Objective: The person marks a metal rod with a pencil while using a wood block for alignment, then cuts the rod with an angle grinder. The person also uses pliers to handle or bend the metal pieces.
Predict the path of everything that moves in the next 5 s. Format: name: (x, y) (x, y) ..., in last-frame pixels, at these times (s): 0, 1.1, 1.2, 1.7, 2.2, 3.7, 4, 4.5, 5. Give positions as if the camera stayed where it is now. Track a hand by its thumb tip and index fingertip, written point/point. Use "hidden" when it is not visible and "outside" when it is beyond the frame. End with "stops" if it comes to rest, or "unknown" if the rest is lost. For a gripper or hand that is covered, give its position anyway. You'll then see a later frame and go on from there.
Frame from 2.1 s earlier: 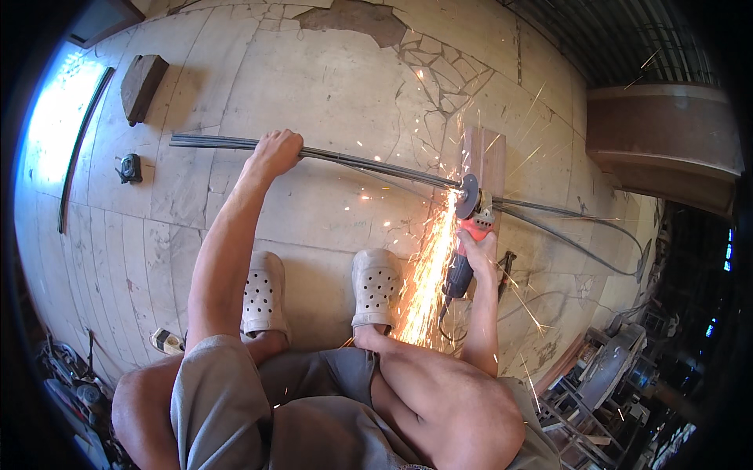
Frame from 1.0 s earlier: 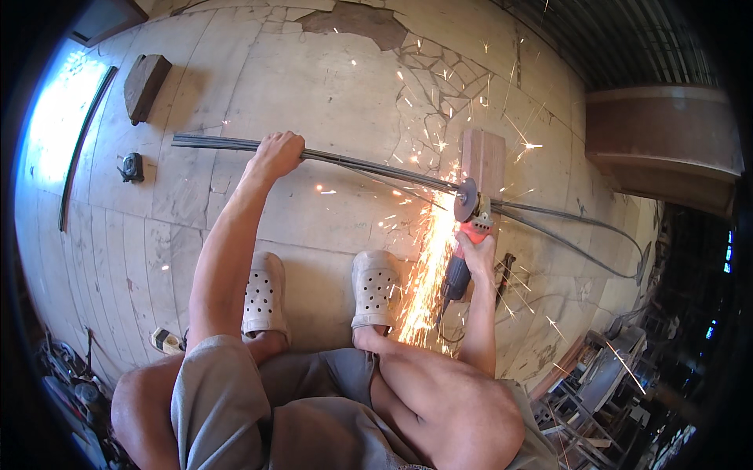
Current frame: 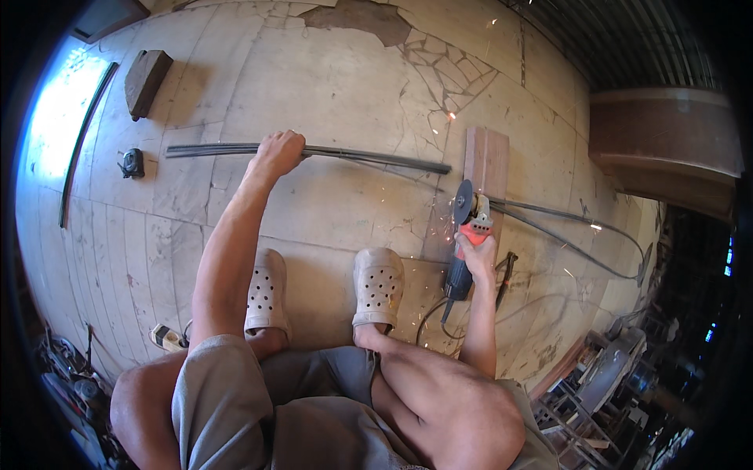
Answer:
red and black angle grinder: (469, 237) (425, 240) (425, 237) (412, 217) (432, 208) (455, 371) (454, 379) (452, 381) (468, 376)
left hand: (305, 154)/(294, 150) (280, 162)/(270, 151) (283, 165)/(273, 153) (335, 214)/(320, 196) (419, 279)/(405, 234) (422, 279)/(452, 271) (457, 197)/(481, 197) (466, 210)/(500, 196) (553, 207)/(556, 187)
right hand: (459, 236)/(465, 231) (420, 239)/(424, 227) (418, 236)/(421, 226) (409, 215)/(407, 210) (433, 208)/(425, 201) (453, 368)/(452, 370) (451, 372)/(450, 374) (447, 370)/(449, 376) (446, 357)/(456, 365)

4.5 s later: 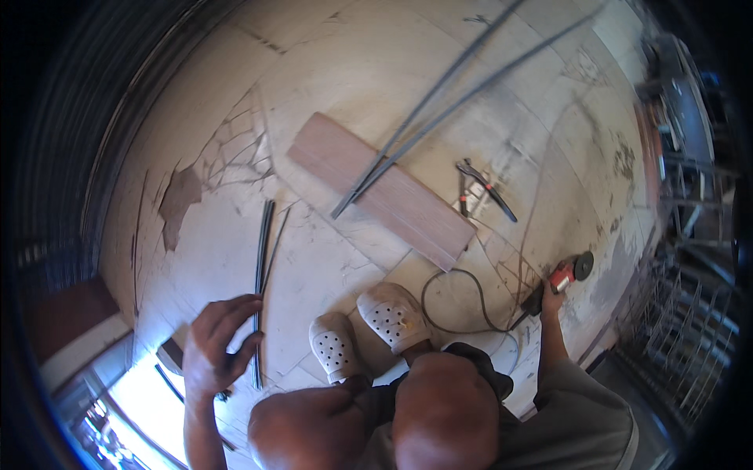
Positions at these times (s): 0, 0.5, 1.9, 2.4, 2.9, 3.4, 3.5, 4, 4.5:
bundle of U-bent metal rods: (447, 76) (447, 76) (454, 50) (443, 51) (449, 45) (402, 54) stops
flat wooden plank: (381, 192) (381, 192) (324, 227) (303, 275) stops
black and orange pliers: (478, 189) (478, 189) (478, 189) (478, 189) (467, 247) (461, 219) (482, 210) (295, 157) (280, 172)
left hand: (261, 336)/(257, 305) (358, 154)/(338, 132) (418, 132)/(397, 108) (404, 119)/(396, 105) (407, 129)/(392, 103) (199, 56)/(190, 32) (180, 90)/(177, 80) (210, 202)/(250, 177) (216, 200)/(247, 189)
right hand: (543, 280)/(553, 279) (510, 297)/(530, 288) (362, 280)/(368, 231) (353, 285)/(334, 254) (465, 276)/(479, 268) (475, 247)/(475, 253) (482, 247)/(484, 252) (220, 219)/(249, 211) (244, 192)/(256, 189)

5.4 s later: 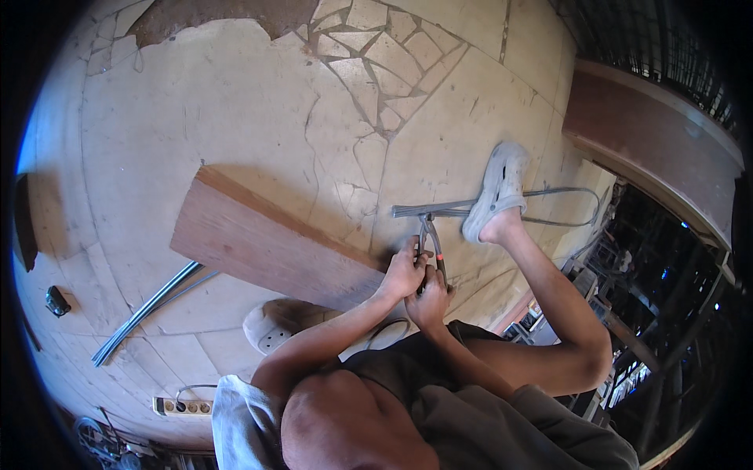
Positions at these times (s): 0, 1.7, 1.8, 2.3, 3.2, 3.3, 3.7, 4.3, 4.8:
black and orange pliers: (431, 253) (461, 229) (460, 219) (415, 161) (329, 79) (318, 86) (313, 94) stops
left hand: (423, 256)/(419, 243) (346, 236)/(359, 233) (330, 232)/(345, 228) (238, 257)/(261, 253) (178, 299)/(198, 292) (176, 296)/(197, 289) (179, 298)/(195, 288) (167, 313)/(181, 303) (177, 320)/(192, 310)
right hand: (408, 283)/(423, 271) (455, 265)/(460, 240) (458, 254)/(466, 225) (425, 194)/(439, 165) (359, 102)/(382, 75) (358, 105)/(379, 73) (400, 110)/(418, 78) (462, 201)/(463, 198) (459, 209)/(458, 207)

